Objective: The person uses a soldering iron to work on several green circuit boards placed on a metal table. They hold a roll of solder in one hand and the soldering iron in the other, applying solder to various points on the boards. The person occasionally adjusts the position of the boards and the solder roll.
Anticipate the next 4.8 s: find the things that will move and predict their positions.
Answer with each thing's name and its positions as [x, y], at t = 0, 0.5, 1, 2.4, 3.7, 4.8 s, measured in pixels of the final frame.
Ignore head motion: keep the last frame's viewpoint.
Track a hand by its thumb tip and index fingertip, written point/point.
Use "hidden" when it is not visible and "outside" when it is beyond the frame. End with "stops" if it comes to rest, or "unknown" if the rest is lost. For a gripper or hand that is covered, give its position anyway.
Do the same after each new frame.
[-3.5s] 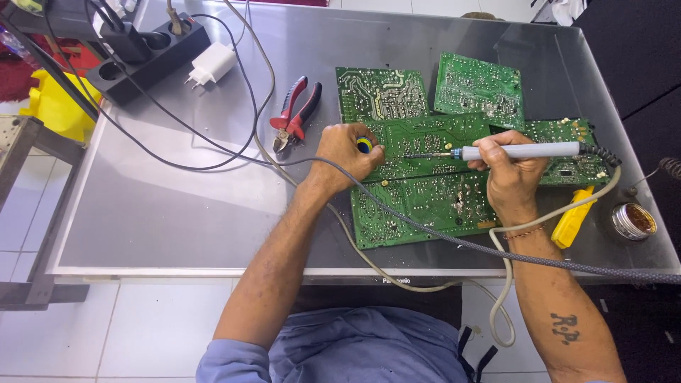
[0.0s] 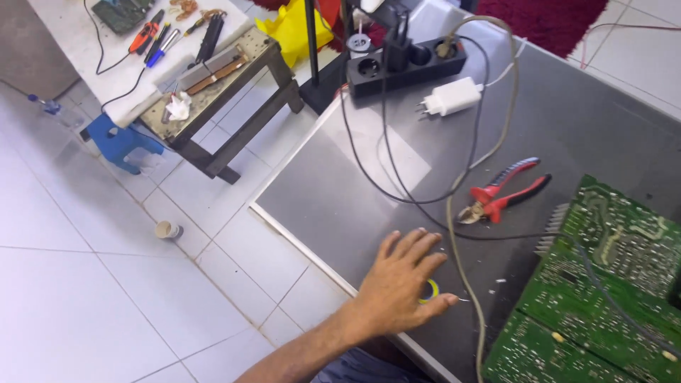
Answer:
left hand: [455, 303]/[444, 260] [459, 308]/[448, 257] [474, 314]/[467, 276] [628, 269]/[619, 241] outside outside

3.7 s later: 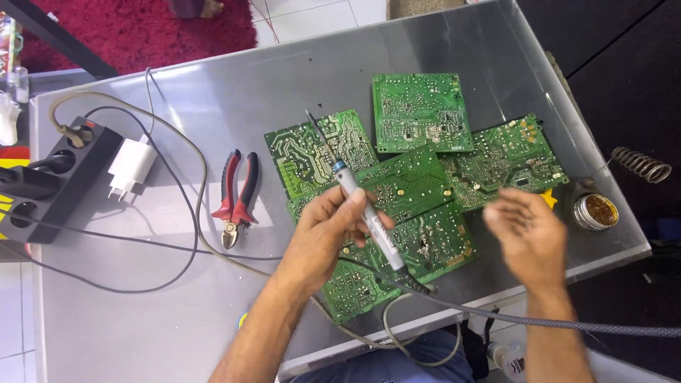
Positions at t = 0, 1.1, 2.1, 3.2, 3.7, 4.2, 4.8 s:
grey soldering iron: [359, 202] [355, 218] [360, 208] [315, 211] [315, 203] [265, 206] [249, 214]
large green circuit board with black stripe: [388, 229] [388, 229] [388, 229] [388, 229] [388, 229] [388, 229] [412, 236]
green circuit board with orange pads: [502, 162] [503, 162] [544, 162] [425, 179] [402, 184] [366, 170] [354, 171]
left hand: [361, 196]/[371, 205] [359, 212]/[371, 221] [376, 211]/[367, 215] [323, 219]/[331, 214] [324, 199]/[331, 195] [262, 205]/[278, 200] [238, 218]/[260, 214]
right hand: [484, 215]/[496, 195] [511, 129]/[551, 113] [567, 133]/[603, 104] [486, 135]/[500, 110] [493, 163]/[482, 150] [446, 208]/[450, 214] [477, 206]/[474, 197]

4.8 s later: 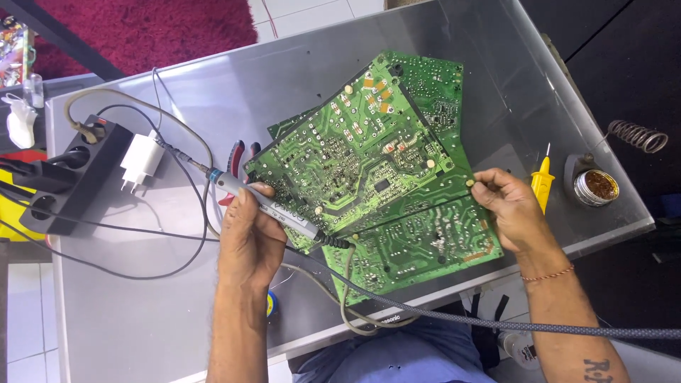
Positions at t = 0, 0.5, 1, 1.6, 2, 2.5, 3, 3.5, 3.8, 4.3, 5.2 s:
grey soldering iron: [253, 198] [246, 200] [249, 202] [283, 203] [299, 205] [298, 210] [295, 217] [283, 207] [284, 209] [296, 186] [432, 215]
large green circuit board with black stripe: [413, 218] [488, 221] [528, 139] [462, 139] [449, 144] [455, 146] stops
green circuit board with orange pads: [353, 157] [343, 161] [338, 173] [359, 200] [365, 202] [364, 205] [364, 210] [364, 210] [365, 210] [363, 216] [363, 216]
left hand: [243, 202]/[264, 199] [245, 197]/[263, 197] [246, 199]/[262, 199] [285, 201]/[293, 207] [304, 203]/[310, 206] [305, 210]/[312, 213] [305, 214]/[311, 220] [297, 208]/[309, 210] [301, 204]/[311, 206] [314, 179]/[316, 193] [414, 215]/[417, 240]
right hand: [475, 186]/[472, 177] [579, 188]/[579, 174] [628, 114]/[629, 107] [528, 114]/[529, 105] [505, 115]/[505, 107] [512, 125]/[520, 110] [510, 125]/[525, 104] [439, 176]/[442, 151] [426, 202]/[429, 177] [438, 213]/[442, 188] [446, 248]/[456, 211]

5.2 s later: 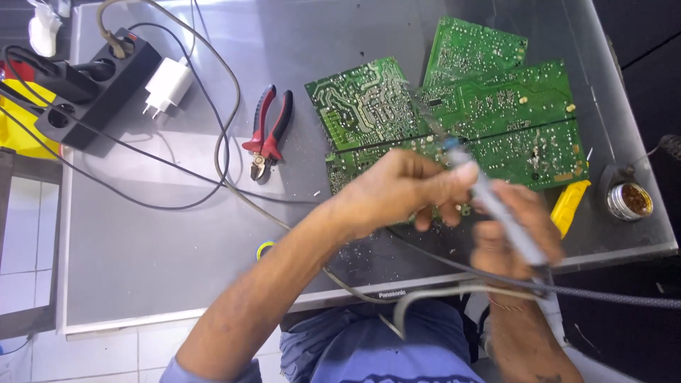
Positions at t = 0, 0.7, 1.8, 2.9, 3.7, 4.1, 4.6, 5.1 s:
grey soldering iron: [479, 186] [580, 228] [502, 136] [485, 142] [481, 144] [478, 142] [478, 146] [486, 157]
green circuit board with orange pads: [383, 170] [383, 170] [383, 170] [388, 176] [397, 189] stops
left hand: [471, 177]/[460, 208] [335, 275]/[337, 262] [381, 147]/[390, 106] [380, 140]/[343, 85] [372, 164]/[354, 96] [370, 164]/[356, 101] [370, 164]/[370, 149] [367, 163]/[374, 154]
right hand: [483, 225]/[498, 191] [609, 227]/[609, 233] [492, 125]/[490, 124] [480, 130]/[483, 132] [474, 132]/[476, 132] [471, 130]/[474, 132] [470, 138]/[474, 136] [478, 146]/[474, 148]

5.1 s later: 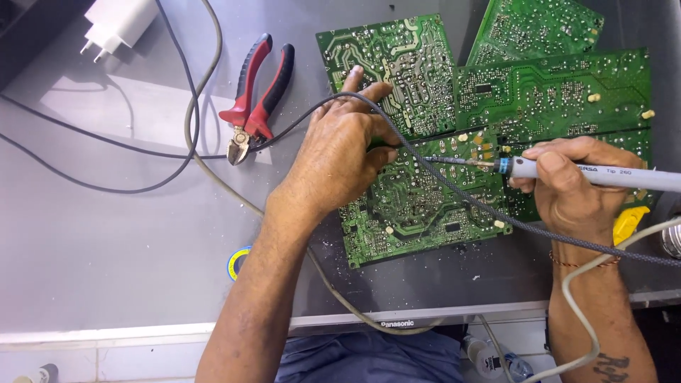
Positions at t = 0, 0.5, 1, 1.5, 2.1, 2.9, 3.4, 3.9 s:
grey soldering iron: [553, 170] [548, 175] [545, 188] [545, 176] [547, 179] [545, 177] stops
right hand: [545, 155]/[535, 155] [534, 162]/[529, 158] [525, 170]/[525, 167] [534, 156]/[527, 158] [536, 161]/[531, 160] [534, 158]/[531, 159] [537, 159]/[532, 158] [532, 157]/[528, 153]

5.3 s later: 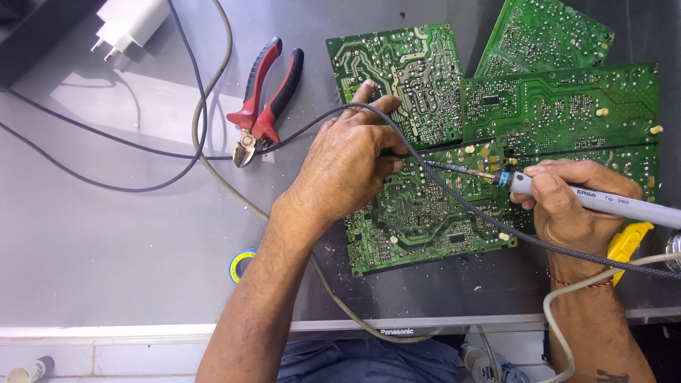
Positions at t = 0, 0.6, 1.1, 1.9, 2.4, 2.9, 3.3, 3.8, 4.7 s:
grey soldering iron: [551, 189] [551, 194] [547, 197] [540, 208] [531, 232] [535, 233] [570, 195] [572, 178] [578, 175]
blue and yellow solder roll: [244, 266] [244, 266] [244, 266] [244, 266] [244, 266] [244, 266] [244, 266] [236, 289] [209, 365]
green circuit board with orange pads: [430, 207] [430, 207] [430, 206] [430, 207] [429, 206] [429, 206] [430, 208] [428, 223] [428, 223]
left hand: [397, 165]/[406, 159] [396, 166]/[406, 163] [399, 163]/[408, 158] [399, 164]/[407, 161] [398, 167]/[409, 159] [398, 165]/[409, 157] [400, 168]/[407, 160] [395, 224]/[389, 186] [246, 377]/[237, 340]
right hand: [538, 171]/[536, 172] [542, 176]/[536, 173] [536, 180]/[530, 178] [523, 192]/[526, 191] [506, 214]/[516, 220] [521, 213]/[534, 219] [560, 176]/[556, 183] [573, 164]/[567, 168] [571, 155]/[568, 168]

